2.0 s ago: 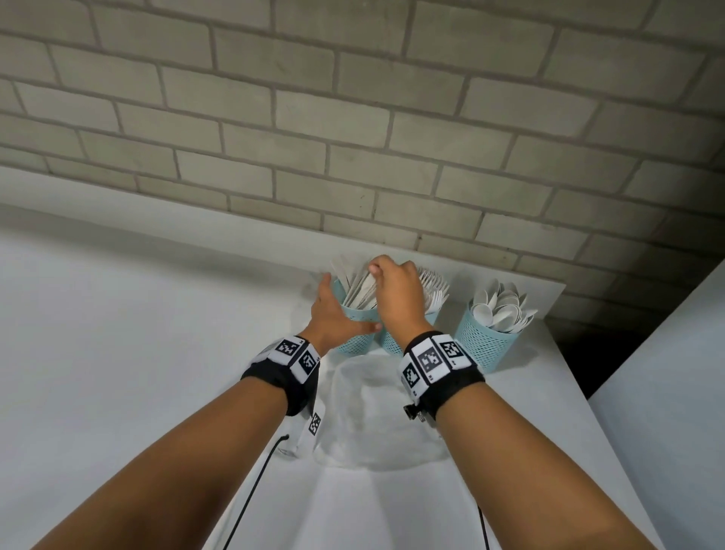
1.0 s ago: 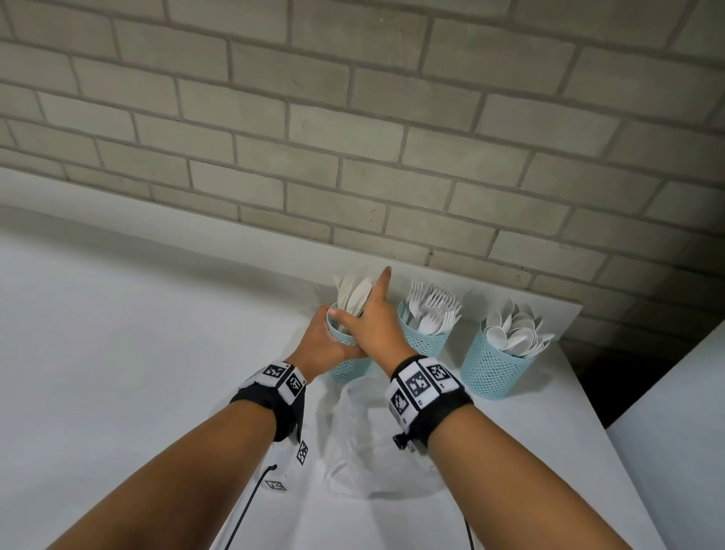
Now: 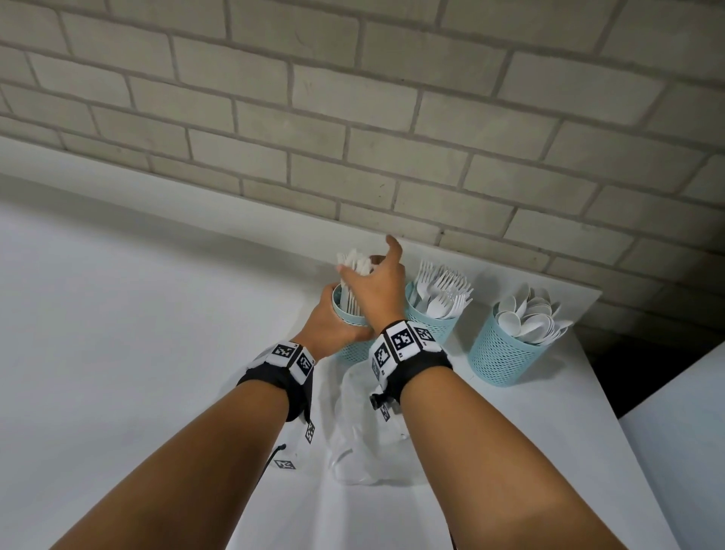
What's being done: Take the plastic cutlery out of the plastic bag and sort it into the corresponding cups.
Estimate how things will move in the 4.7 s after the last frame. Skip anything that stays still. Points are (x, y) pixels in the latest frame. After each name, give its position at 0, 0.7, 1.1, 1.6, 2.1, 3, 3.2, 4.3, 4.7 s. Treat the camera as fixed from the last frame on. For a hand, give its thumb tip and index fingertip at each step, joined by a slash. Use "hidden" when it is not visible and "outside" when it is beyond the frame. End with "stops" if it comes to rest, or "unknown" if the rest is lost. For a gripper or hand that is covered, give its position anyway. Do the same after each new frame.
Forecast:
teal mesh knife cup: (352, 325) (350, 324) (353, 323) (357, 319) (360, 309) stops
teal mesh fork cup: (433, 323) (433, 323) (433, 323) (433, 323) (417, 338) (428, 329) (425, 330) (419, 332) (427, 330)
bunch of white plastic knives: (352, 280) (360, 282) (360, 274) (373, 274) stops
bunch of white plastic forks: (442, 291) (442, 291) (442, 291) (442, 291) (442, 291) (442, 299) (432, 291) (422, 285) (439, 287)
left hand: (381, 336)/(351, 286) (381, 333)/(349, 284) (380, 332)/(351, 285) (382, 331)/(352, 282) (370, 318)/(333, 290) (448, 350)/(412, 289) (447, 347)/(439, 306) (443, 338)/(428, 292) (448, 351)/(418, 299)
right hand: (338, 262)/(388, 234) (341, 263)/(393, 237) (350, 259)/(364, 255) (347, 239)/(409, 223) (412, 290)/(407, 288) (427, 319)/(482, 305) (409, 292)/(469, 285) (385, 285)/(425, 249) (431, 273)/(454, 247)

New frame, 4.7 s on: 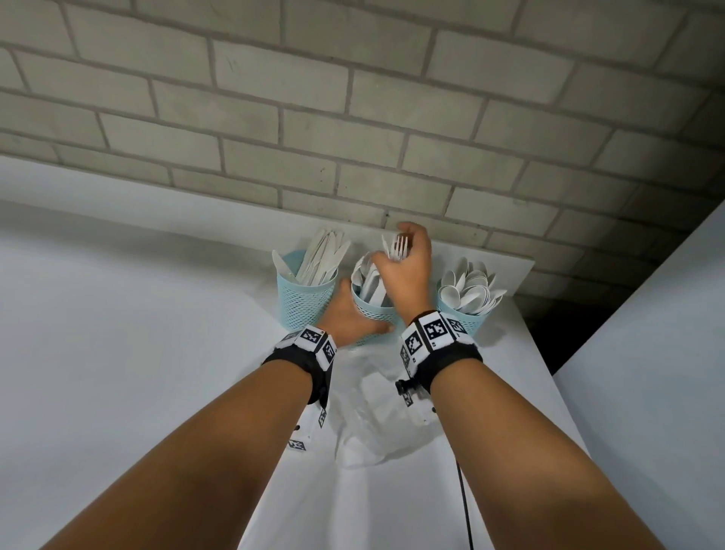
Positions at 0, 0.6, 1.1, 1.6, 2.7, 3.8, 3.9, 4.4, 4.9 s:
bunch of white plastic spoons: (470, 288) (470, 288) (470, 288) (470, 288) (465, 285) (447, 278) (456, 286) (453, 288) (462, 280)
left hand: (396, 329)/(366, 282) (394, 329)/(363, 279) (394, 325)/(366, 276) (393, 325)/(364, 279) (482, 344)/(445, 288) (474, 327)/(447, 284) (481, 329)/(443, 282) (477, 331)/(442, 286) (475, 334)/(444, 288)
right hand: (374, 255)/(395, 227) (353, 269)/(363, 256) (360, 255)/(373, 235) (368, 269)/(372, 257) (439, 275)/(491, 237) (440, 272)/(441, 262) (460, 259)/(459, 254) (440, 281)/(445, 270) (440, 280)/(496, 240)

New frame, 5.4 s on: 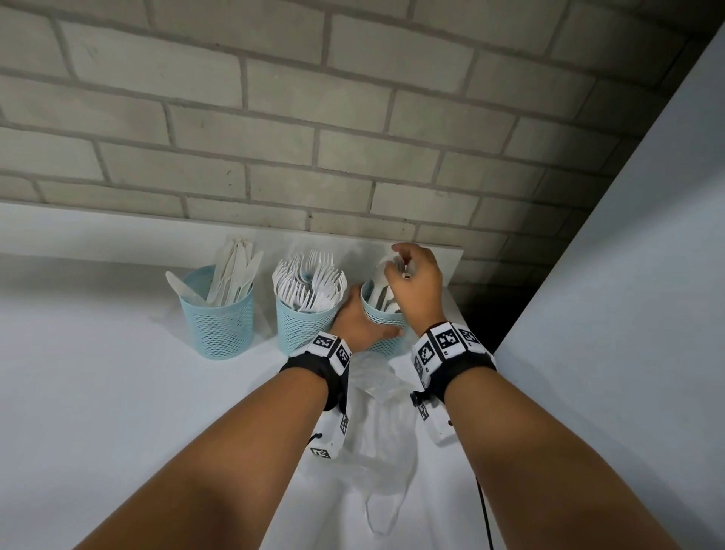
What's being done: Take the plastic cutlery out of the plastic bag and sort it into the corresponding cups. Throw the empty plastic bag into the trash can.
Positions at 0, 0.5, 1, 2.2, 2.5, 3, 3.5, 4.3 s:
teal mesh spoon cup: (386, 325) (385, 326) (385, 325) (385, 360) stops
clear plastic bag: (376, 434) (376, 434) (376, 434) (339, 450) (315, 402) (320, 364) (316, 355) (331, 365)
left hand: (403, 334)/(372, 287) (404, 334)/(373, 289) (405, 335)/(373, 288) (314, 338)/(305, 347) (317, 327)/(308, 339) (316, 310)/(298, 313) (327, 319)/(313, 320) (312, 316)/(316, 312)
right hand: (388, 264)/(392, 249) (373, 269)/(379, 261) (384, 253)/(390, 243) (331, 338)/(334, 369) (341, 308)/(289, 353) (343, 306)/(301, 342) (312, 319)/(297, 376) (333, 296)/(292, 334)

